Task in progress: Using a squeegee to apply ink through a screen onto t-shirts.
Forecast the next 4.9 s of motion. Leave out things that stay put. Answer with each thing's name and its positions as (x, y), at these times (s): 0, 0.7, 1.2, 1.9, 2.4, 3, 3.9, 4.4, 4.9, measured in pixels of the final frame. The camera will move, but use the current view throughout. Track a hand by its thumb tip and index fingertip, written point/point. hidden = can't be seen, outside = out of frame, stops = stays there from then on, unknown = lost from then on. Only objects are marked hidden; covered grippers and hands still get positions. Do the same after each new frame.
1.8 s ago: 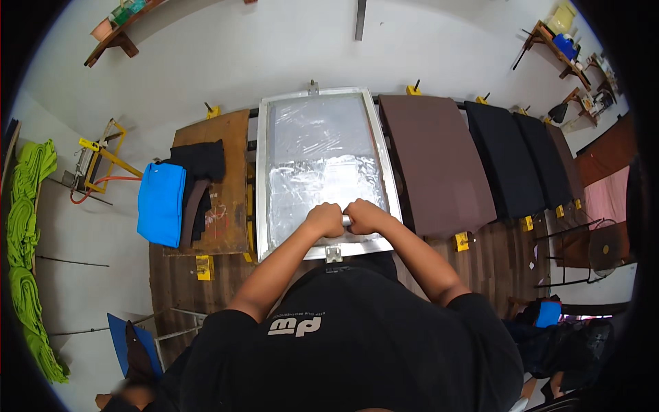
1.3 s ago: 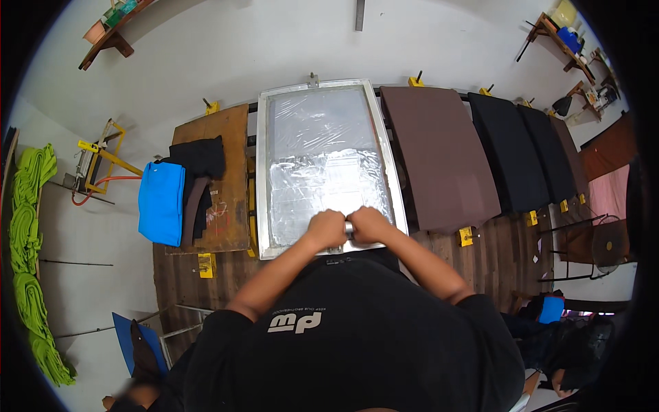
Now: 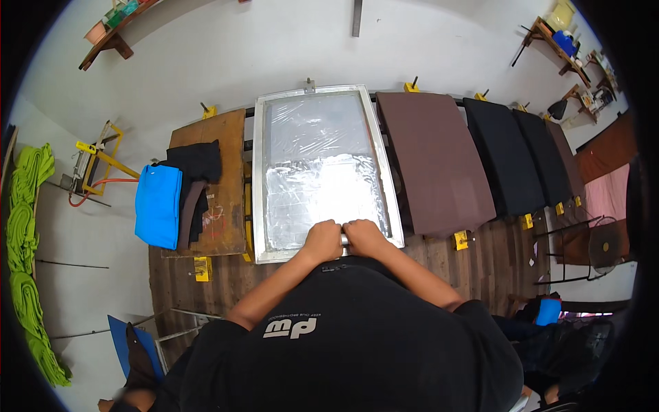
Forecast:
metal-handled squeegee: (344, 240) (346, 234) (343, 216) (345, 210) (346, 205) (344, 213) (342, 208) (342, 195) (345, 231)
left hand: (336, 240)/(336, 236) (337, 235)/(334, 231) (336, 218)/(336, 214) (336, 216)/(334, 211) (338, 211)/(335, 208) (333, 220)/(332, 215) (334, 209)/(335, 205) (335, 200)/(333, 195) (334, 234)/(334, 230)
right hand: (351, 242)/(350, 234) (354, 237)/(351, 231) (349, 219)/(348, 213) (355, 214)/(351, 209) (355, 210)/(354, 207) (354, 217)/(350, 213) (349, 210)/(344, 202) (351, 198)/(347, 195) (355, 234)/(350, 230)

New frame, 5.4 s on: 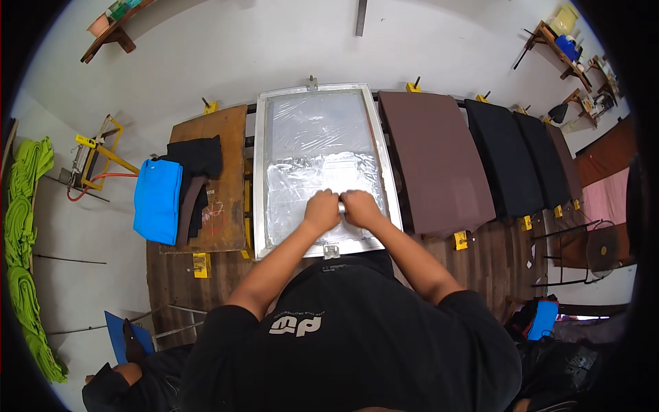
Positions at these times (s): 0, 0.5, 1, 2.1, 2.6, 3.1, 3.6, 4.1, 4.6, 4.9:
metal-handled squeegee: (341, 208) (341, 195) (345, 238) (341, 210) (340, 201) (344, 203) (346, 232) (345, 234) (341, 198) (347, 235)
left hand: (335, 209)/(335, 204) (335, 202)/(332, 198) (335, 241)/(333, 237) (331, 218)/(330, 214) (332, 210)/(331, 207) (335, 212)/(334, 208) (337, 238)/(334, 233) (338, 233)/(337, 229) (333, 205)/(330, 200) (337, 240)/(334, 236)
right hand: (348, 209)/(346, 204) (350, 199)/(346, 194) (355, 240)/(352, 237) (351, 217)/(350, 214) (350, 210)/(348, 206) (353, 210)/(350, 206) (355, 237)/(352, 230) (352, 235)/(350, 227) (349, 203)/(347, 200) (355, 237)/(353, 232)

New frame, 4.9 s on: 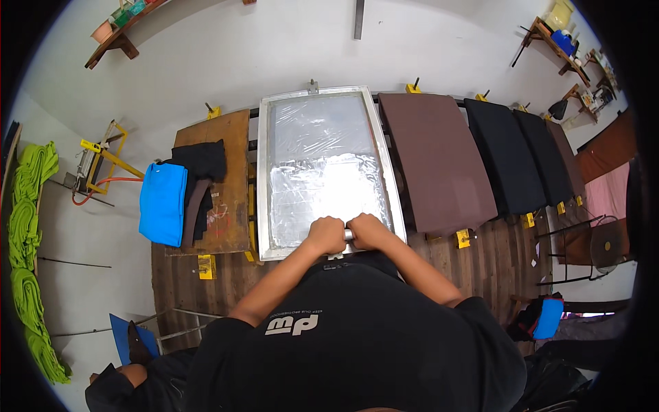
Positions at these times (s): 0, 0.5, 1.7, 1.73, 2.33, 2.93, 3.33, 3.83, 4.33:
metal-handled squeegee: (349, 235) (345, 230) (348, 254) (348, 254) (349, 247) stops
left hand: (339, 240)/(336, 236) (338, 229)/(337, 225) (343, 259)/(341, 244) (343, 260)/(341, 245) (268, 223)/(260, 219) (254, 231)/(258, 247) (250, 227)/(252, 246) stops
right hand: (357, 236)/(354, 232) (353, 228)/(349, 222) (354, 255)/(351, 243) (353, 256)/(350, 243) (392, 229)/(399, 219) (403, 212)/(403, 226) (406, 208)/(405, 223) stops

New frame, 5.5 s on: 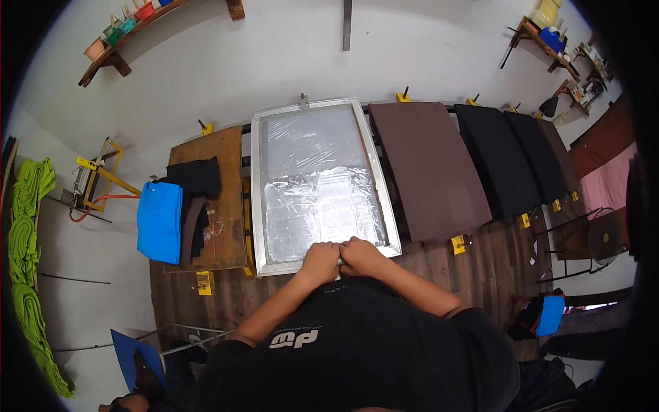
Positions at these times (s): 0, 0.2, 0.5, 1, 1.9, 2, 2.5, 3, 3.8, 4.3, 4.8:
metal-handled squeegee: (341, 260) (341, 239) (338, 206) (338, 221) (345, 244) (344, 226) (344, 240) (342, 233) (345, 243) (343, 244) (338, 210)
left hand: (335, 264)/(336, 252) (337, 247)/(332, 237) (337, 216)/(331, 207) (333, 227)/(331, 222) (341, 247)/(336, 241) (341, 233)/(334, 228) (339, 245)/(333, 240) (336, 234)/(334, 228) (340, 247)/(334, 243) (338, 244)/(334, 238) (334, 216)/(328, 211)
right hand: (346, 269)/(344, 253) (344, 244)/(347, 235) (345, 213)/(344, 206) (347, 226)/(345, 221) (350, 251)/(351, 241) (350, 235)/(349, 227) (351, 244)/(351, 240) (346, 234)/(344, 227) (353, 247)/(352, 241) (348, 244)/(346, 238) (345, 213)/(345, 209)

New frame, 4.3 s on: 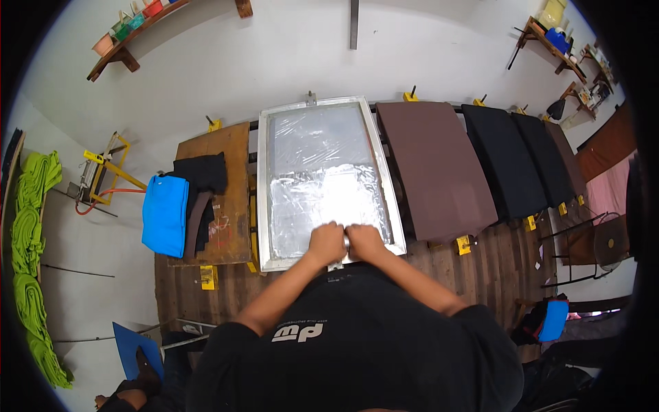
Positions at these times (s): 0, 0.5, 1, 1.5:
metal-handled squeegee: (347, 242) (344, 208) (346, 219) (351, 237)
left hand: (342, 242)/(338, 236) (338, 214)/(333, 209) (339, 228)/(335, 224) (342, 242)/(340, 239)
right hand: (352, 242)/(350, 236) (350, 211)/(350, 207) (355, 225)/(353, 222) (360, 242)/(357, 237)

